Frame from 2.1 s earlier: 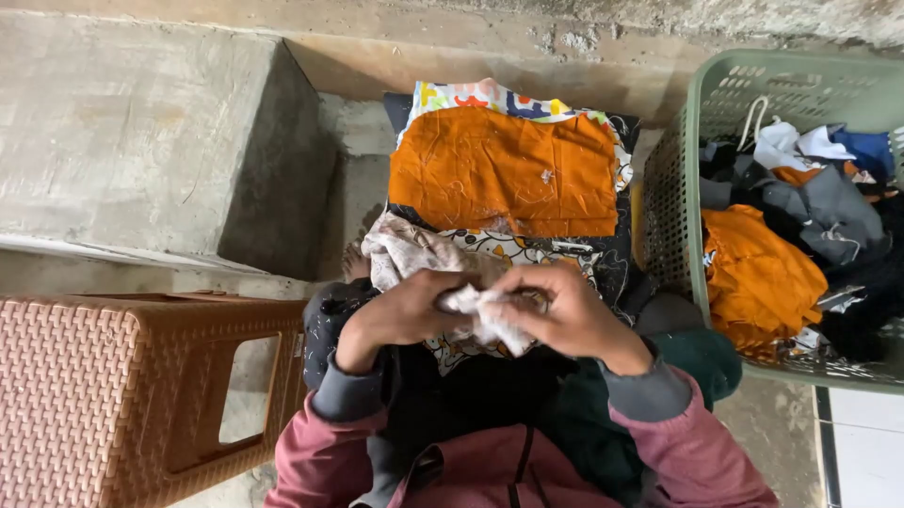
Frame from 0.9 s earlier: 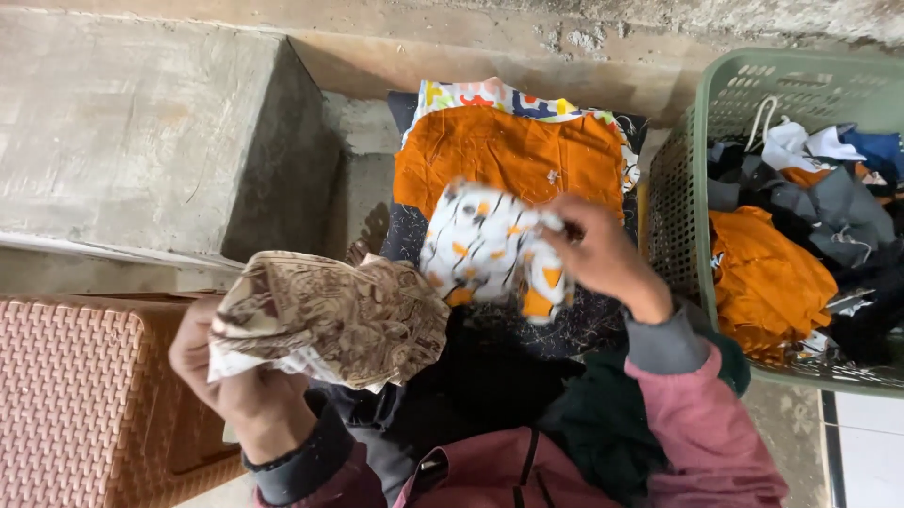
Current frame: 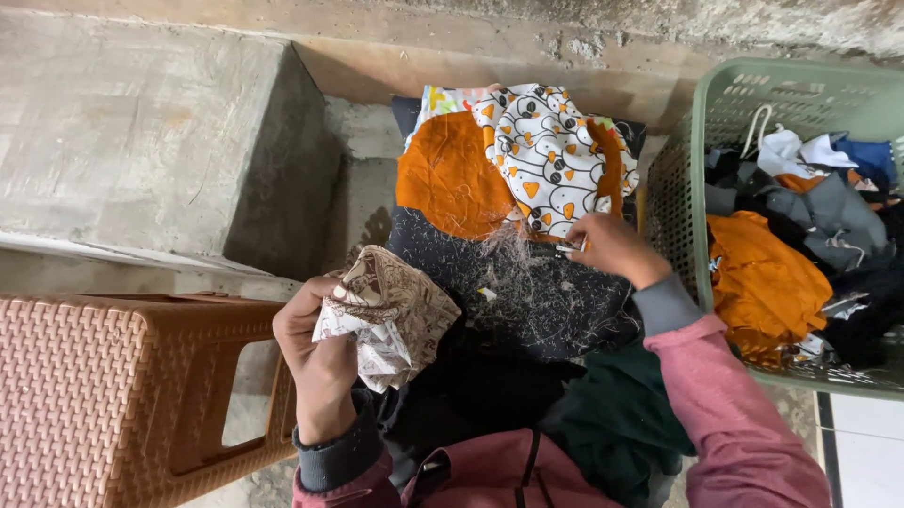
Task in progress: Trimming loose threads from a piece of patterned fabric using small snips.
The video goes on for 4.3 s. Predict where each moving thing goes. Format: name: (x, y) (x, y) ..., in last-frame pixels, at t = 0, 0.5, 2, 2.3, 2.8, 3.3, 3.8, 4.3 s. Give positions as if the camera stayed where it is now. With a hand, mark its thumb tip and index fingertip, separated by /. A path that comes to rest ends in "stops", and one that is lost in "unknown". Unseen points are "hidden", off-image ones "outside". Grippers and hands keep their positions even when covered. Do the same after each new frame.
beige and brown patterned fabric: (387, 316) (394, 317) (412, 333) (375, 313) (391, 299) (417, 326) (430, 297) (396, 278)
small metal thread snips: (568, 248) (555, 260) (622, 276) (597, 263) (602, 283) (703, 241) (715, 260) (656, 296)
left hand: (353, 299)/(361, 299) (374, 305)/(378, 295) (464, 289)/(488, 249) (545, 305)/(563, 248) (552, 261)/(555, 268) (541, 254)/(542, 256) (469, 209)/(443, 238) (581, 303)/(575, 305)
right hand: (571, 259)/(567, 243) (560, 268)/(570, 265) (611, 256)/(602, 285) (593, 265)/(608, 293) (596, 301)/(628, 320) (685, 258)/(704, 285) (720, 272)/(737, 299) (587, 315)/(599, 239)

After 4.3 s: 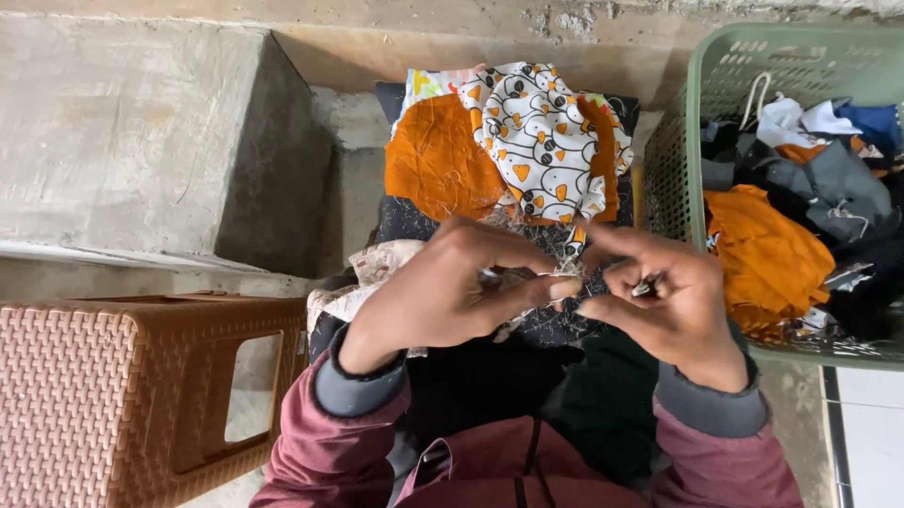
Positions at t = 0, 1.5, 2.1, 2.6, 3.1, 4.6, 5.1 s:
beige and brown patterned fabric: (376, 277) (430, 261) (458, 246) (466, 232) (478, 274) (514, 208) (475, 241)
small metal thread snips: (646, 286) (585, 259) (604, 184) (613, 230) (679, 289) (697, 94) (691, 86)
left hand: (569, 295)/(564, 297) (448, 157)/(449, 169) (505, 224)/(512, 206) (501, 217)/(508, 206) (480, 297)/(441, 268) (495, 186)/(454, 153) (407, 391)/(363, 332)
right hand: (580, 305)/(590, 226) (534, 278)/(541, 294) (547, 202)/(540, 197) (553, 263)/(538, 205) (591, 294)/(592, 295) (644, 103)/(652, 125) (641, 99)/(654, 116)

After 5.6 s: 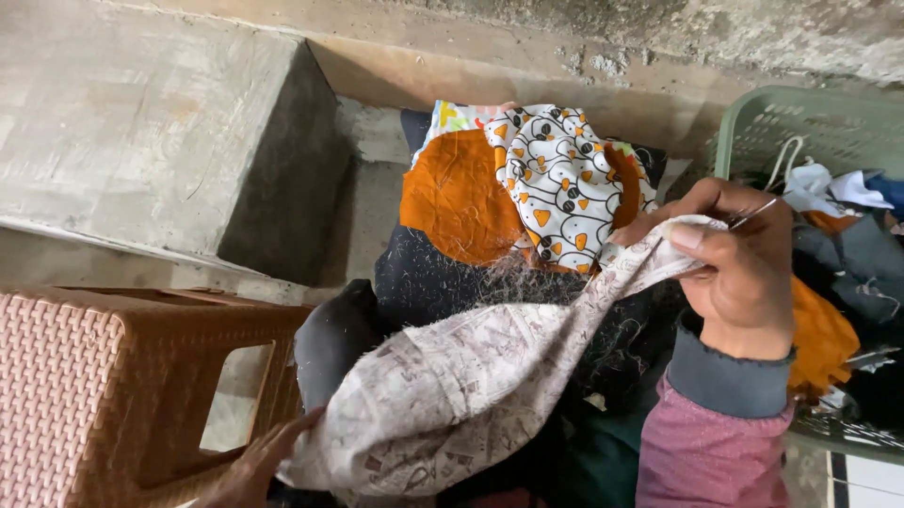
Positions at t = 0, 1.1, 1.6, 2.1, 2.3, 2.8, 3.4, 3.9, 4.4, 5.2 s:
beige and brown patterned fabric: (459, 381) (551, 250) (516, 286) (571, 242) (566, 264) (510, 253) (525, 268) (504, 271) (523, 278) (523, 272)
small metal thread snips: (749, 214) (691, 263) (721, 251) (786, 301) (806, 309) (816, 285) (728, 347) (695, 311) (622, 310) (606, 301)
left hand: outside/(289, 451) (544, 217)/(529, 228) (509, 259)/(510, 261) (534, 206)/(506, 220) (526, 241)/(517, 238) (494, 200)/(489, 219) (553, 288)/(522, 199) (550, 295)/(508, 225) (569, 306)/(531, 241) (562, 300)/(526, 240)
right hand: (676, 229)/(665, 231) (632, 251)/(635, 254) (662, 241)/(665, 231) (720, 260)/(732, 253) (738, 267)/(742, 261) (746, 248)/(753, 241) (662, 328)/(663, 310) (700, 310)/(662, 280) (635, 310)/(629, 293) (613, 299)/(596, 283)

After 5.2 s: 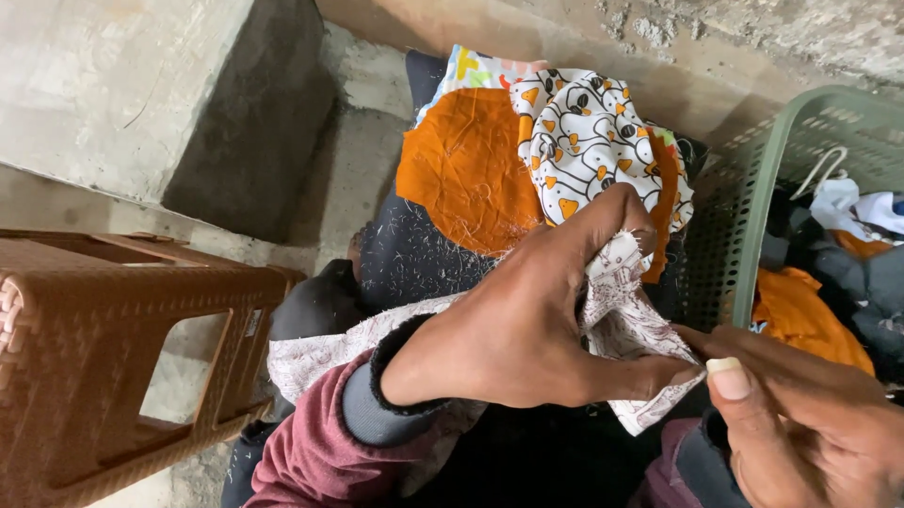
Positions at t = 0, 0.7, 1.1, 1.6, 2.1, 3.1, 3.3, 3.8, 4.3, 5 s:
beige and brown patterned fabric: (621, 322) (622, 320) (629, 317) (629, 318) (630, 316) (631, 305) (646, 303) (631, 306) (625, 310) (619, 315)
small metal thread snips: (698, 353) (696, 350) (694, 345) hidden hidden (815, 351) (832, 347) (821, 369) (736, 365) (679, 352)
left hand: (684, 375)/(636, 274) (684, 371)/(637, 269) (689, 368)/(644, 273) (687, 367)/(655, 266) (687, 363)/(655, 269) (656, 352)/(603, 255) (646, 330)/(604, 276) (704, 348)/(653, 302) (696, 367)/(634, 305) (681, 372)/(636, 300)
right hand: (718, 357)/(679, 322) (720, 354)/(686, 310) (715, 338)/(686, 315) (706, 337)/(692, 308) (708, 333)/(688, 359) (728, 335)/(734, 339) (746, 333)/(743, 330) (729, 348)/(737, 342) (786, 374)/(731, 335) (699, 344)/(668, 353)

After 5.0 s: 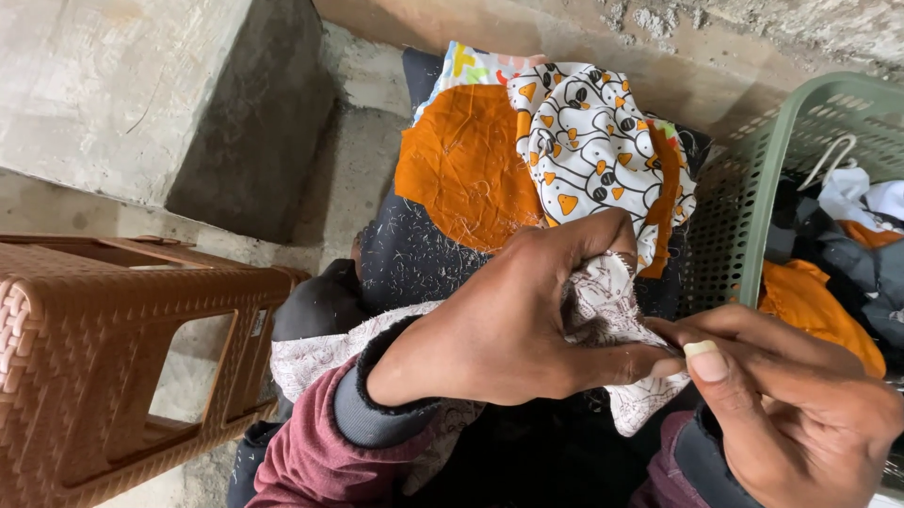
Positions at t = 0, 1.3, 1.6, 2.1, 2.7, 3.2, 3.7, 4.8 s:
left hand: (671, 368)/(625, 294) (663, 365)/(626, 305) (662, 366)/(632, 308) (666, 366)/(630, 305) (667, 367)/(638, 316) (668, 368)/(635, 317) (666, 370)/(632, 310) (665, 365)/(621, 304)
right hand: (694, 339)/(663, 348) (703, 379)/(677, 327) (704, 374)/(685, 335) (699, 371)/(688, 339) (699, 372)/(681, 332) (698, 379)/(681, 336) (697, 374)/(683, 337) (700, 359)/(685, 326)

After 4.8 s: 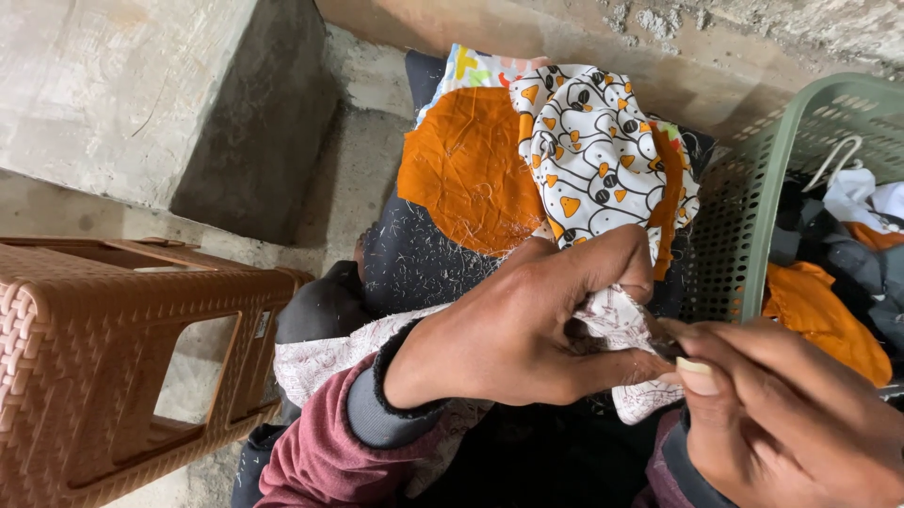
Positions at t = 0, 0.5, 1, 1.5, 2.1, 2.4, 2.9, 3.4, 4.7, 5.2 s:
beige and brown patterned fabric: (613, 322) (603, 295) (692, 289) (667, 326) (669, 303) (646, 329) (605, 325) (568, 337) (603, 341) (602, 334)
small metal thread snips: (667, 346) (752, 332) (893, 371) outside outside (870, 387) (832, 401) (776, 380) (717, 417) (713, 416)
left hand: (668, 369)/(623, 307) (668, 339)/(603, 268) (669, 347)/(634, 353) (697, 391)/(693, 328) (656, 279)/(647, 274) (592, 304)/(553, 246) (710, 374)/(672, 244) (643, 368)/(588, 329) (669, 415)/(648, 346) (678, 411)/(631, 336)
right hand: (704, 362)/(689, 328) (676, 351)/(687, 320) (783, 270)/(821, 299) (798, 326)/(831, 331) (820, 307)/(841, 332) (760, 334)/(775, 315) (739, 360)/(752, 366) (772, 405)/(711, 327) (783, 440)/(714, 391) (750, 429)/(700, 388)

